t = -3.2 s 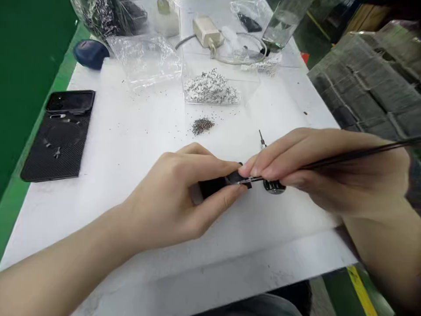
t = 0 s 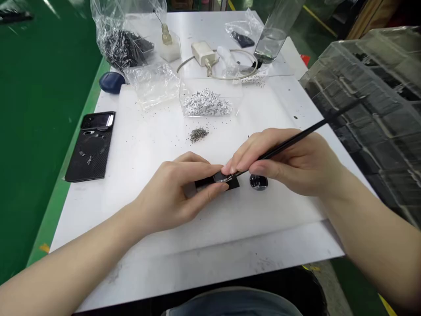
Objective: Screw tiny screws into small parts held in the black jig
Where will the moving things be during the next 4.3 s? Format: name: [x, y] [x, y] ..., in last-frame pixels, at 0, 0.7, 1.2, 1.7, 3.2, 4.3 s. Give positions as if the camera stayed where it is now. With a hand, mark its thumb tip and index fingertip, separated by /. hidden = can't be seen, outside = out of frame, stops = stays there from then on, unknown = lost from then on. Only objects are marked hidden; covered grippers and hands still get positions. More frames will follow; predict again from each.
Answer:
black tweezers: [296, 139] [295, 154] [290, 148] [284, 151] [286, 154] [311, 137]
right hand: [247, 178]/[238, 171] [246, 182]/[238, 180] [244, 177]/[238, 174] [244, 177]/[239, 173] [243, 181]/[241, 179] [265, 151]/[258, 151]

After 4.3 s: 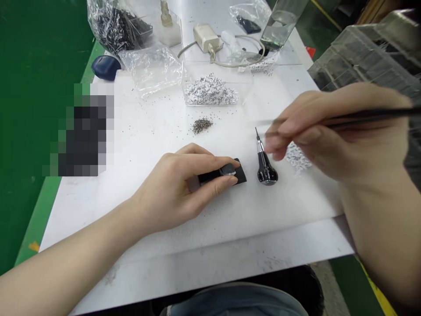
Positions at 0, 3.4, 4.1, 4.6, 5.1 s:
black tweezers: [349, 118] [278, 155] stops
black rectangular jig: [222, 176] [253, 254] [231, 189] [223, 190] [223, 190]
small dark square part: [228, 169] [260, 266] [232, 192] [225, 190] [225, 190]
black-handled precision screwdriver: [264, 164] [357, 304] [269, 169] stops
left hand: [235, 184]/[245, 172] [271, 301]/[284, 276] [241, 200]/[236, 206] [220, 58]/[208, 43] unknown

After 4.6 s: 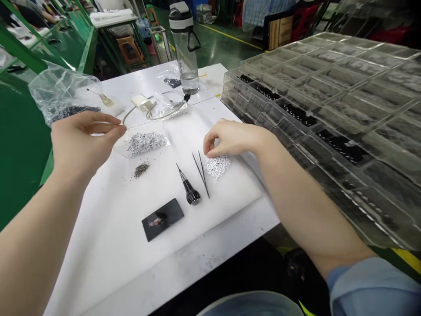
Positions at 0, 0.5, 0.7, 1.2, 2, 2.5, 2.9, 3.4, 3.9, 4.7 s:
black tweezers: [202, 175] [202, 175] [202, 175] [202, 175] [202, 175] [202, 175] [202, 175] [202, 175] [207, 179] [178, 103]
small dark square part: [157, 221] [157, 221] [157, 221] [154, 213] [153, 208] [145, 209] [148, 211] [153, 215] [157, 218] [152, 214]
tiny white plastic piece: hidden hidden hidden [201, 152] [144, 200] [145, 212] [152, 210] [157, 216] [161, 220] [159, 215]
right hand: [214, 157]/[209, 158] [206, 150]/[200, 152] [206, 153]/[204, 153] [204, 153]/[203, 152] [150, 199]/[138, 202] [151, 206]/[139, 215] [153, 209]/[146, 212] [159, 189]/[160, 186] [198, 169]/[197, 163] [178, 114]/[155, 119]

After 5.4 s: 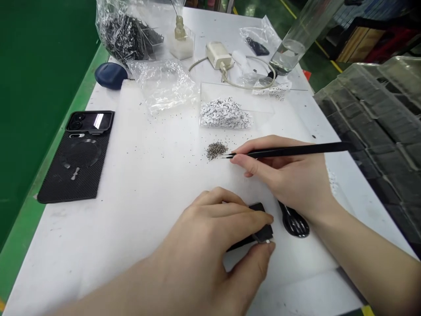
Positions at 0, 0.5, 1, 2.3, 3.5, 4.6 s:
black tweezers: [289, 151] [288, 156] [286, 161] [286, 160] [285, 159] hidden
black rectangular jig: [249, 226] [255, 210] [256, 209] [257, 211] [257, 210] [240, 212]
small dark square part: [264, 233] [267, 239] [272, 241] [272, 244] [273, 244] [252, 214]
tiny white plastic piece: [268, 241] [272, 246] [275, 247] [275, 250] [275, 250] [256, 220]
left hand: [268, 244]/[283, 235] [267, 242]/[284, 233] [276, 242]/[283, 229] [276, 244]/[280, 231] [269, 242]/[279, 233] [254, 223]/[269, 217]
right hand: [235, 156]/[238, 155] [234, 160]/[227, 153] [232, 160]/[224, 153] [234, 164]/[226, 156] [233, 163]/[225, 158] unknown

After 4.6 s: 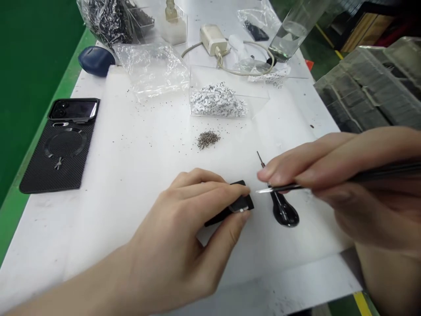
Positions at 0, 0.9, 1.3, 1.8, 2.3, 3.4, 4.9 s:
black tweezers: hidden [378, 205] [370, 202] [364, 201] [361, 186] [364, 178] [265, 147]
black rectangular jig: [227, 202] [229, 210] [229, 209] [229, 209] [229, 210] [232, 206] [236, 190]
small dark square part: [239, 204] [240, 204] [240, 203] [240, 204] [240, 204] [240, 204] [245, 211]
left hand: [241, 213]/[257, 206] [246, 215]/[260, 217] [246, 216]/[253, 222] [246, 217]/[254, 218] [248, 219]/[258, 218] [248, 218]/[272, 210] [243, 217]/[259, 212]

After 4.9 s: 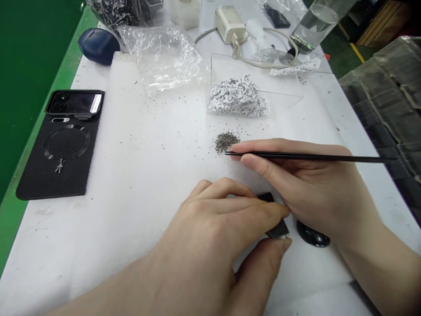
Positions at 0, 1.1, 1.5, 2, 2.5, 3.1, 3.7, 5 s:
black rectangular jig: [265, 204] [265, 202] [265, 201] [265, 201] [265, 202] [264, 201] [264, 202] [254, 221]
small dark square part: [278, 230] [280, 230] [282, 231] [282, 231] [282, 231] [282, 230] [283, 230] [269, 215]
tiny white plastic piece: [284, 237] [285, 238] [287, 238] [288, 238] [288, 238] [288, 238] [288, 237] [277, 221]
left hand: [277, 238]/[296, 234] [285, 237]/[288, 244] [284, 244]/[286, 255] [288, 247]/[287, 258] [286, 242]/[297, 253] [288, 246]/[298, 258] [287, 243]/[300, 251] [278, 233]/[288, 222]
right hand: [243, 158]/[233, 151] [244, 160]/[232, 153] [241, 161]/[230, 156] [243, 161]/[232, 156] [244, 159]/[235, 154] [244, 157]/[233, 153] [242, 159]/[233, 155] [339, 249]/[350, 268]

